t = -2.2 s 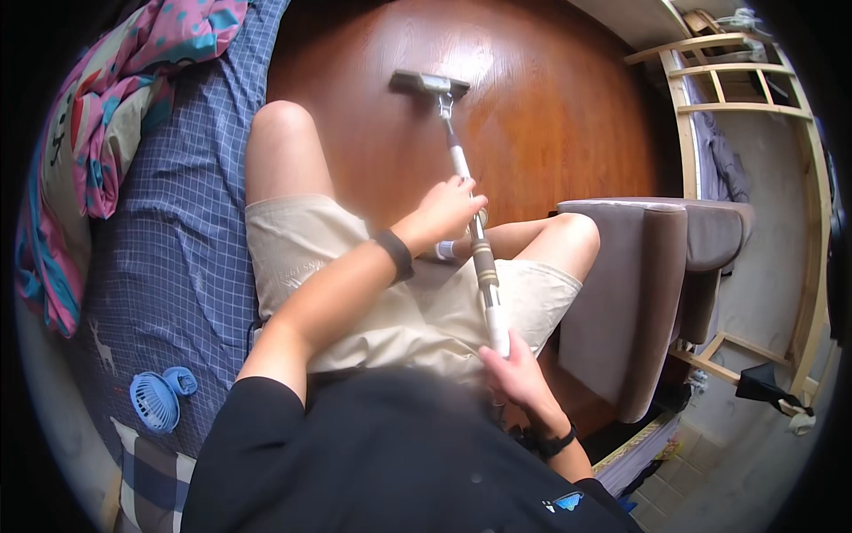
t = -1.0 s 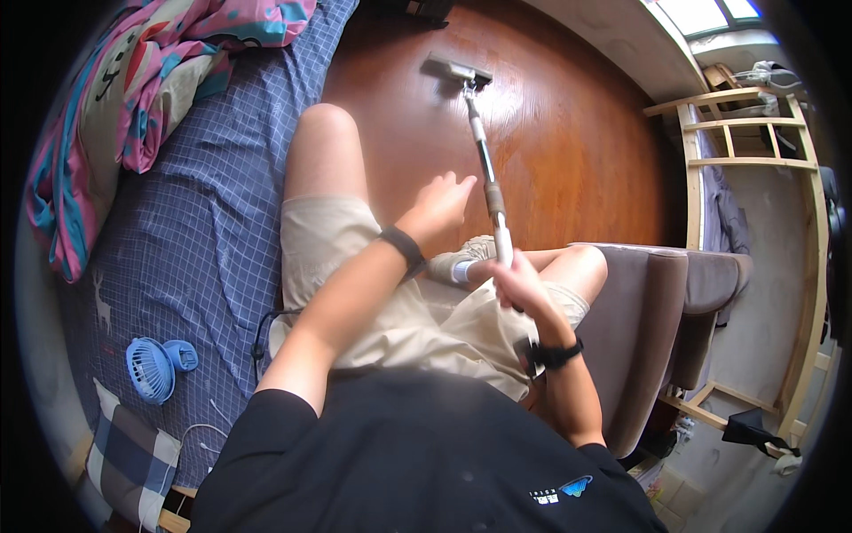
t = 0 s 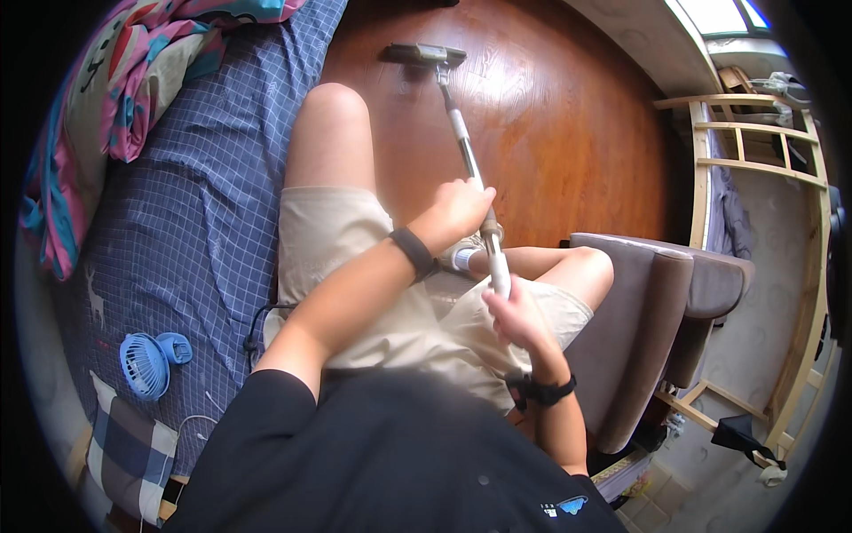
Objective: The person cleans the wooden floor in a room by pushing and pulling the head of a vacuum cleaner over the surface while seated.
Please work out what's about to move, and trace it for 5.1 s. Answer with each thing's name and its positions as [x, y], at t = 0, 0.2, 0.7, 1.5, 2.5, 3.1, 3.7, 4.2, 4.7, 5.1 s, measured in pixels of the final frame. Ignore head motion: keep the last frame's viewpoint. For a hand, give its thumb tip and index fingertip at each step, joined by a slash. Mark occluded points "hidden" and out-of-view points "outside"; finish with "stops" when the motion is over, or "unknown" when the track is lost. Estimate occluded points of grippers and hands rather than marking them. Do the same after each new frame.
long-handled white and silver sponge mop: [470, 160] [463, 118] [456, 128] [455, 174] [497, 218] [512, 257] [542, 149] [509, 125] [513, 119] [538, 139]
left hand: [477, 212]/[490, 182] [471, 176]/[485, 151] [463, 180]/[484, 158] [465, 186]/[466, 184] [504, 198]/[494, 212] [529, 229]/[513, 247] [518, 190]/[512, 202] [483, 165]/[477, 191] [464, 171]/[450, 181] [453, 201]/[444, 189]
right hand: [489, 272]/[493, 271] [474, 198]/[482, 210] [475, 261]/[481, 257] [500, 295]/[513, 286] [545, 399]/[563, 352] [495, 414]/[500, 385] [526, 219]/[546, 196] [479, 173]/[464, 188] [491, 164]/[477, 170] [500, 148]/[474, 154]

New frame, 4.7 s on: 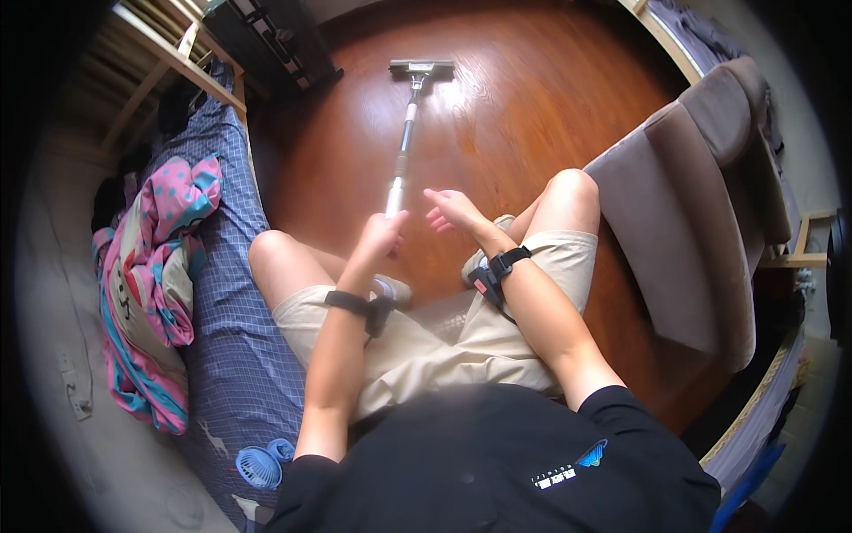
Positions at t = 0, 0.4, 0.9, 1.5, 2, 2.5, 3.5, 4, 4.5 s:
long-handled white and silver sponge mop: [406, 140] [426, 140] [460, 171] [436, 196] [491, 102] [431, 187] [472, 149] [416, 226] [458, 135]
left hand: [405, 209]/[400, 225] [400, 243]/[385, 239] [408, 269]/[396, 259] [379, 314]/[367, 300] [454, 159]/[443, 163] [348, 306]/[341, 286] [409, 221]/[397, 213] [347, 376]/[336, 349] [424, 215]/[410, 207]
right hand: [426, 184]/[430, 195] [417, 168]/[413, 186] [426, 187]/[424, 196] [397, 221]/[397, 239] [454, 163]/[469, 172] [425, 176]/[427, 188] [457, 156]/[444, 167] [402, 208]/[409, 217] [422, 162]/[425, 174]

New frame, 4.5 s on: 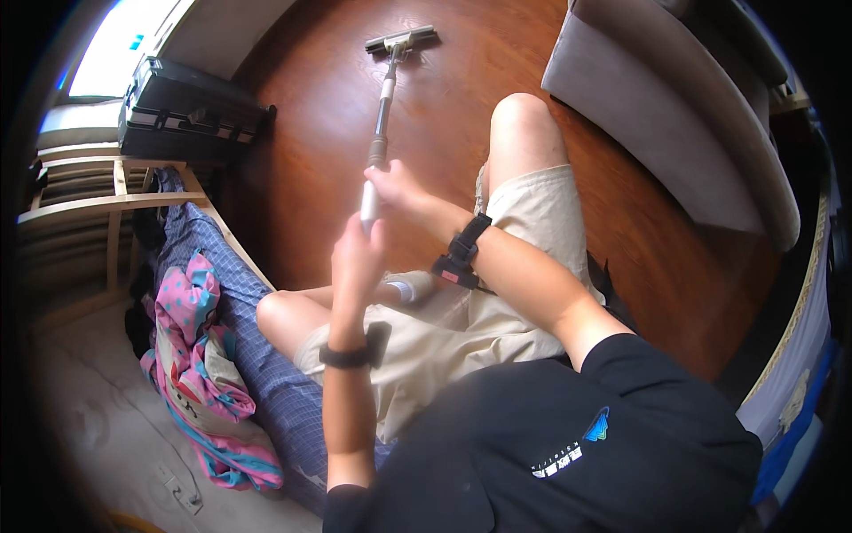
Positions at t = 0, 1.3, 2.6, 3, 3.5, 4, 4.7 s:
long-handled white and silver sponge mop: [382, 123] [398, 137] [404, 128] [387, 205] [396, 198] [415, 133] [372, 151]
left hand: [380, 221]/[368, 217] [409, 241]/[393, 241] [412, 230]/[397, 234] [369, 357]/[355, 343] [382, 317]/[370, 312] [412, 224]/[414, 230] [380, 278]/[364, 279]
right hand: [365, 165]/[378, 171] [396, 160]/[397, 174] [408, 151]/[404, 168] [399, 160]/[399, 178] [396, 165]/[397, 180] [405, 165]/[408, 173] [361, 194]/[364, 210]

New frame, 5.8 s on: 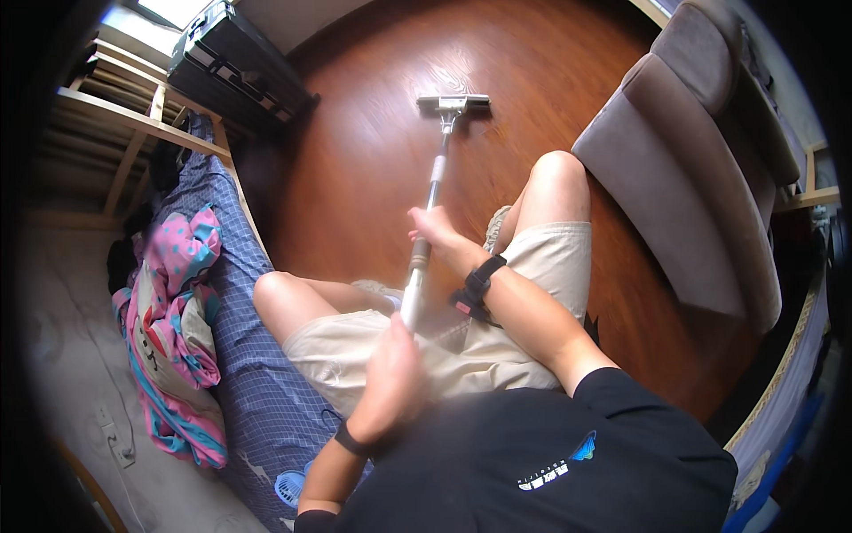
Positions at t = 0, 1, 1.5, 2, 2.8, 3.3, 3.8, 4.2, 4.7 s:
long-handled white and silver sponge mop: [431, 203] [443, 150] [442, 185] [394, 243] [404, 222] [406, 162] [407, 115] [399, 125] [379, 206]
left hand: [412, 340]/[396, 311] [434, 240]/[423, 234] [447, 296]/[428, 295] [387, 375]/[375, 353] [398, 357]/[404, 322] [405, 254]/[412, 233] [414, 166]/[401, 152] [394, 177]/[402, 184] [351, 316]/[356, 302]
right hand: [410, 208]/[415, 218] [434, 186]/[428, 199] [422, 197]/[426, 209] [382, 247]/[396, 267] [394, 219]/[396, 233] [400, 204]/[398, 222] [425, 168]/[404, 176] [414, 176]/[402, 193] [399, 189]/[399, 208]

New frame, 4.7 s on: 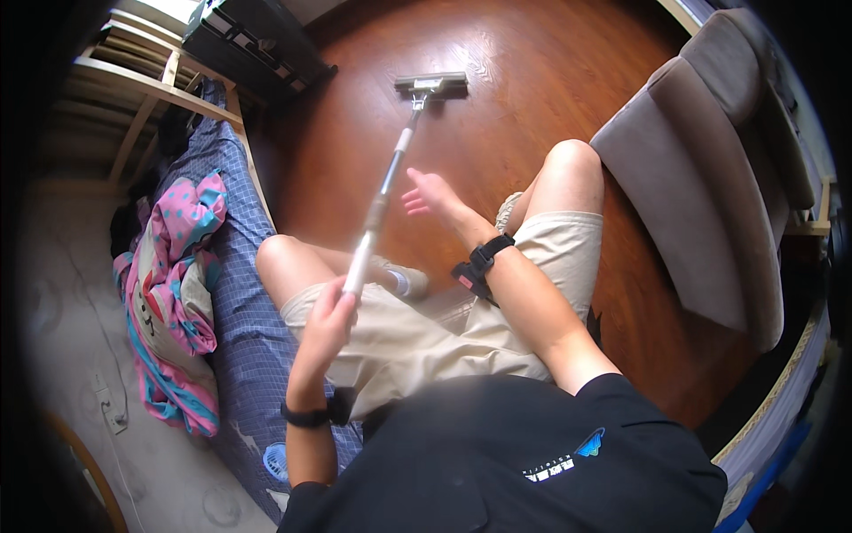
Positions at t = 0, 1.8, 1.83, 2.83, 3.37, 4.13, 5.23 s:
long-handled white and silver sponge mop: [389, 180] [370, 174] [364, 173] [366, 118] [384, 200] [430, 219] [466, 112]
left hand: [352, 290]/[358, 276] [370, 258]/[378, 249] [369, 247]/[377, 238] [374, 187]/[358, 186] [383, 328]/[361, 296] [361, 336]/[358, 319] [434, 160]/[438, 158]
right hand: [411, 165]/[409, 184] [379, 202]/[371, 225] [378, 202]/[369, 225] [402, 175]/[395, 194] [391, 186]/[397, 205] [436, 176]/[433, 185] [456, 146]/[437, 153]

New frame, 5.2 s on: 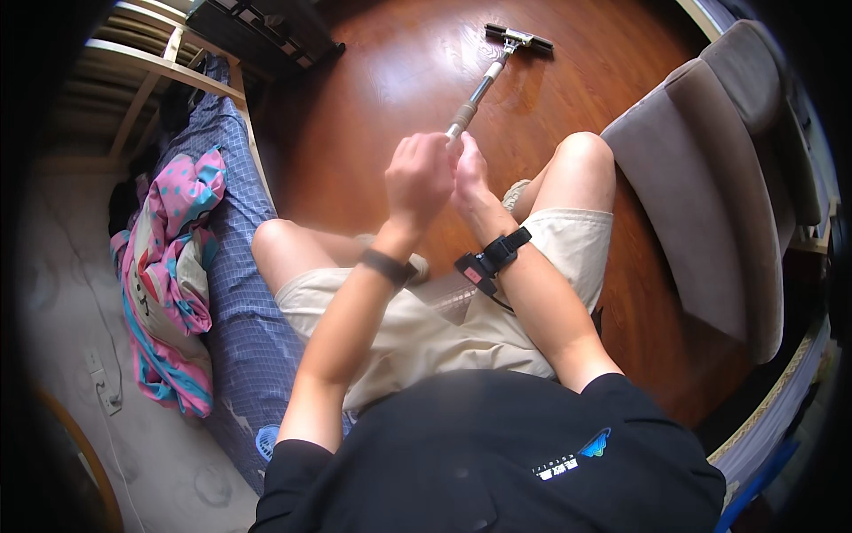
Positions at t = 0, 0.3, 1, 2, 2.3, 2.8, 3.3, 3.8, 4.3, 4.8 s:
long-handled white and silver sponge mop: [479, 93] [500, 64] [466, 99] [401, 221] [394, 211] [409, 140] [441, 70] [439, 91] [411, 198] [416, 200]
left hand: [444, 141]/[448, 139] [480, 92]/[479, 92] [431, 162]/[423, 178] [328, 380]/[332, 363] [304, 361]/[310, 351] [332, 225]/[346, 218] [382, 111]/[382, 109] [428, 168]/[413, 172] [361, 335]/[348, 308] [312, 325]/[324, 305]
right hand: [466, 128]/[447, 134] [489, 114]/[462, 112] [451, 140]/[448, 157] [395, 185]/[402, 204] [388, 188]/[393, 204] [403, 165]/[401, 186] [437, 133]/[416, 152] [424, 139]/[417, 163] [415, 156]/[416, 172] [424, 164]/[421, 172]

